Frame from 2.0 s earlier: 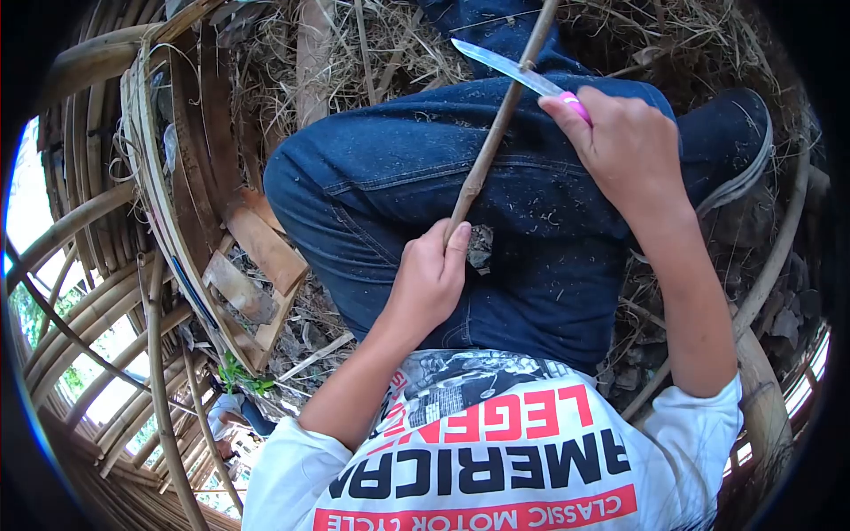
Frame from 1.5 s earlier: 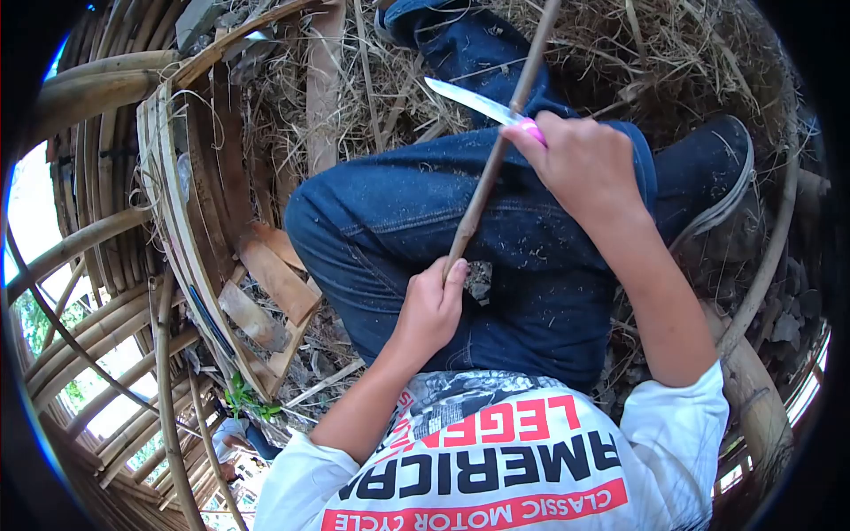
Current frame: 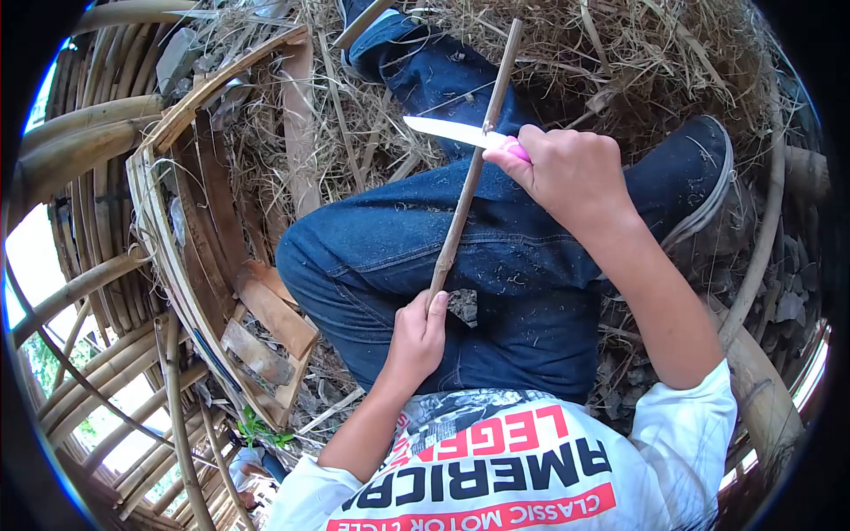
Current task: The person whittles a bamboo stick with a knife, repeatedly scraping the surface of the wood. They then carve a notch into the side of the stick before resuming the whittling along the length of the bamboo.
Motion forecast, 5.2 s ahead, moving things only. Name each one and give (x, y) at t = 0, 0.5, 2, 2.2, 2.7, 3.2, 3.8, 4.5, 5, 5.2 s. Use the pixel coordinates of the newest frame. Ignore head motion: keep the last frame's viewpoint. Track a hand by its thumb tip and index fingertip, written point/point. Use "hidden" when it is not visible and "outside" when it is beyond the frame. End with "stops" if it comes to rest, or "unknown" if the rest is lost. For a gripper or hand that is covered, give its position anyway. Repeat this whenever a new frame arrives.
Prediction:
knife with pink handle: (483, 138) (490, 138) (493, 124) (514, 122) (505, 118) (497, 104) (482, 80) (538, 64) (525, 41) (588, 44)
right hand: (491, 154)/(538, 155) (498, 155)/(542, 154) (502, 140)/(546, 140) (523, 141)/(564, 142) (513, 135)/(553, 138) (506, 120)/(548, 117) (492, 89)/(536, 96) (543, 76)/(583, 85) (528, 48)/(571, 61) (592, 49)/(626, 73)

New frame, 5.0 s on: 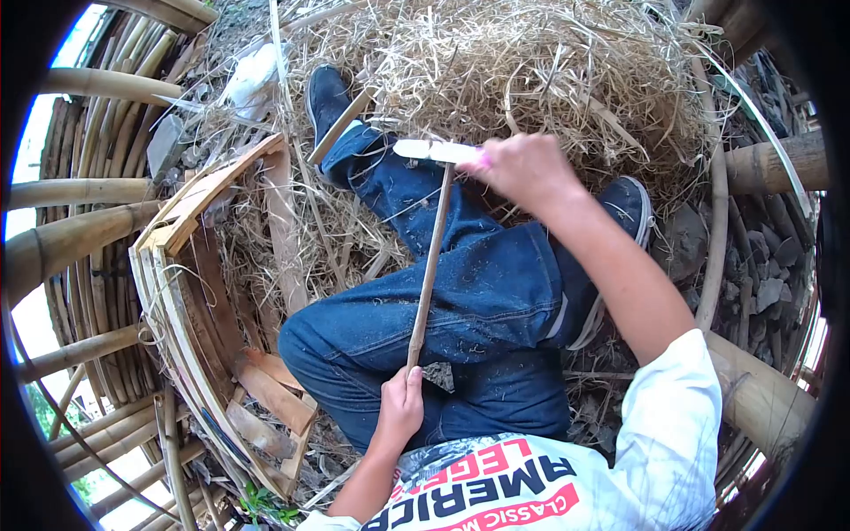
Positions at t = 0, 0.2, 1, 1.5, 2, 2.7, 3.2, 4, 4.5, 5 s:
thin bamboo stick: (434, 252) (432, 253) (421, 282) (419, 299) (425, 289) (424, 291) (419, 294) (431, 287) (432, 277) (430, 277)
knife with pink handle: (460, 154) (512, 143) (499, 332) (453, 191) (446, 215) (425, 314) (409, 322) (419, 313) stops
left hand: (413, 364)/(416, 381) (414, 363)/(417, 382) (395, 376)/(410, 393) (405, 378)/(415, 387) (407, 380)/(415, 386) (406, 378)/(413, 385) (405, 379)/(413, 388) (416, 380)/(412, 383) (413, 373)/(416, 377) (410, 375)/(415, 376)
right hand: (461, 162)/(500, 161) (514, 149)/(549, 159) (518, 344)/(506, 354) (462, 188)/(462, 198) (459, 211)/(466, 219) (431, 325)/(456, 315) (412, 333)/(447, 327) (418, 326)/(453, 314) stops

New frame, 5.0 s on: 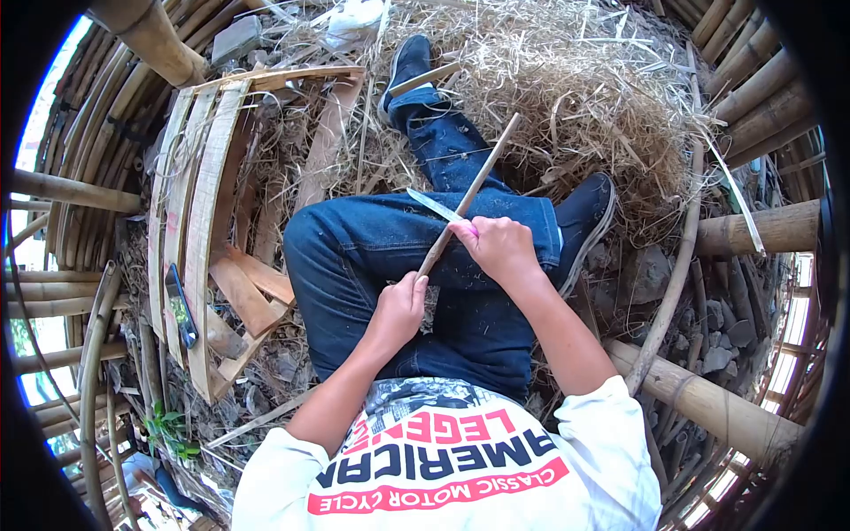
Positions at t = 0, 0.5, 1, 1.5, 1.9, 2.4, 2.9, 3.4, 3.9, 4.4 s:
thin bamboo stick: (471, 194) (471, 196) (469, 195) (467, 199) (464, 205) (459, 210) stops
knife with pink handle: (454, 218) (460, 218) (462, 216) (456, 211) (461, 212) (463, 212) (461, 204) (466, 198) (474, 196) (467, 185)
right hand: (452, 222)/(477, 231) (460, 222)/(482, 235) (463, 220)/(483, 234) (454, 218)/(480, 228) (460, 217)/(485, 226) (467, 218)/(485, 231) (472, 212)/(489, 223) (473, 206)/(488, 221) (480, 202)/(492, 213) (476, 193)/(490, 206)

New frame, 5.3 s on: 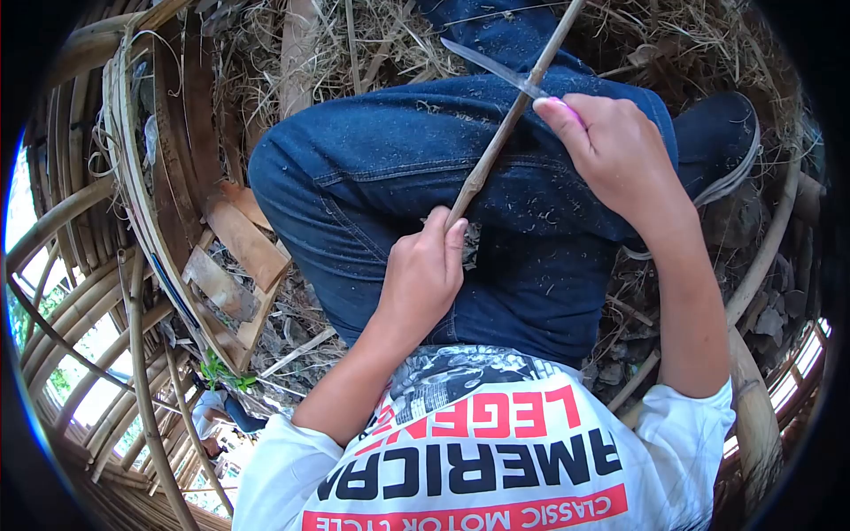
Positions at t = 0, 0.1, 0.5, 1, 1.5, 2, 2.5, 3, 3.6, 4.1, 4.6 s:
thin bamboo stick: (518, 108) (506, 106) (505, 104) (506, 106) (511, 109) (499, 102) (516, 109) (503, 100) (499, 99) (510, 101) (506, 91)
knife with pink handle: (529, 88) (510, 74) (515, 77) (526, 78) (532, 79) (511, 57) (544, 74) (519, 48) (517, 31) (547, 35) (540, 21)
right hand: (542, 98)/(564, 126) (523, 85)/(547, 111) (536, 95)/(563, 118) (541, 94)/(566, 117) (544, 93)/(566, 110) (527, 72)/(553, 90) (560, 87)/(579, 112) (539, 62)/(564, 79) (534, 42)/(559, 63) (560, 48)/(578, 64) (555, 34)/(579, 54)

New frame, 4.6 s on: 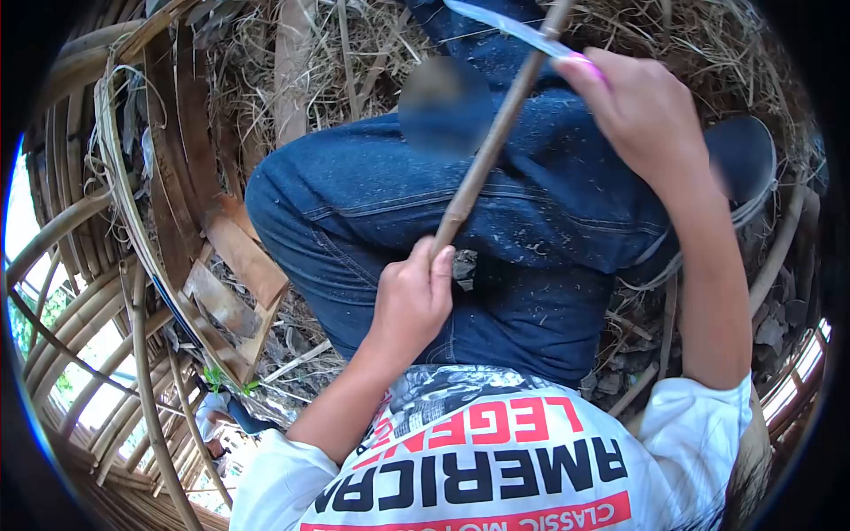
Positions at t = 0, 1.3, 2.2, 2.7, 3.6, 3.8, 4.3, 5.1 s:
thin bamboo stick: (506, 117) (522, 98) (516, 95) (506, 139) (351, 304) (363, 288) (368, 280) (380, 264)
knife with pink handle: (545, 44) (561, 9) (599, 41) (628, 92) (288, 445) (263, 464) (241, 425) (249, 446)
left hand: (447, 243)/(442, 256) (452, 239)/(447, 252) (451, 241)/(446, 256) (414, 334)/(416, 336) (372, 430)/(377, 422) (374, 415)/(380, 410) (373, 410)/(376, 407) (372, 401)/(373, 403)
right hand: (561, 61)/(585, 79) (572, 14)/(600, 43) (609, 51)/(630, 92) (626, 130)/(657, 154) (288, 479)/(382, 436) (269, 494)/(367, 471) (251, 456)/(357, 452) (252, 477)/(356, 475)

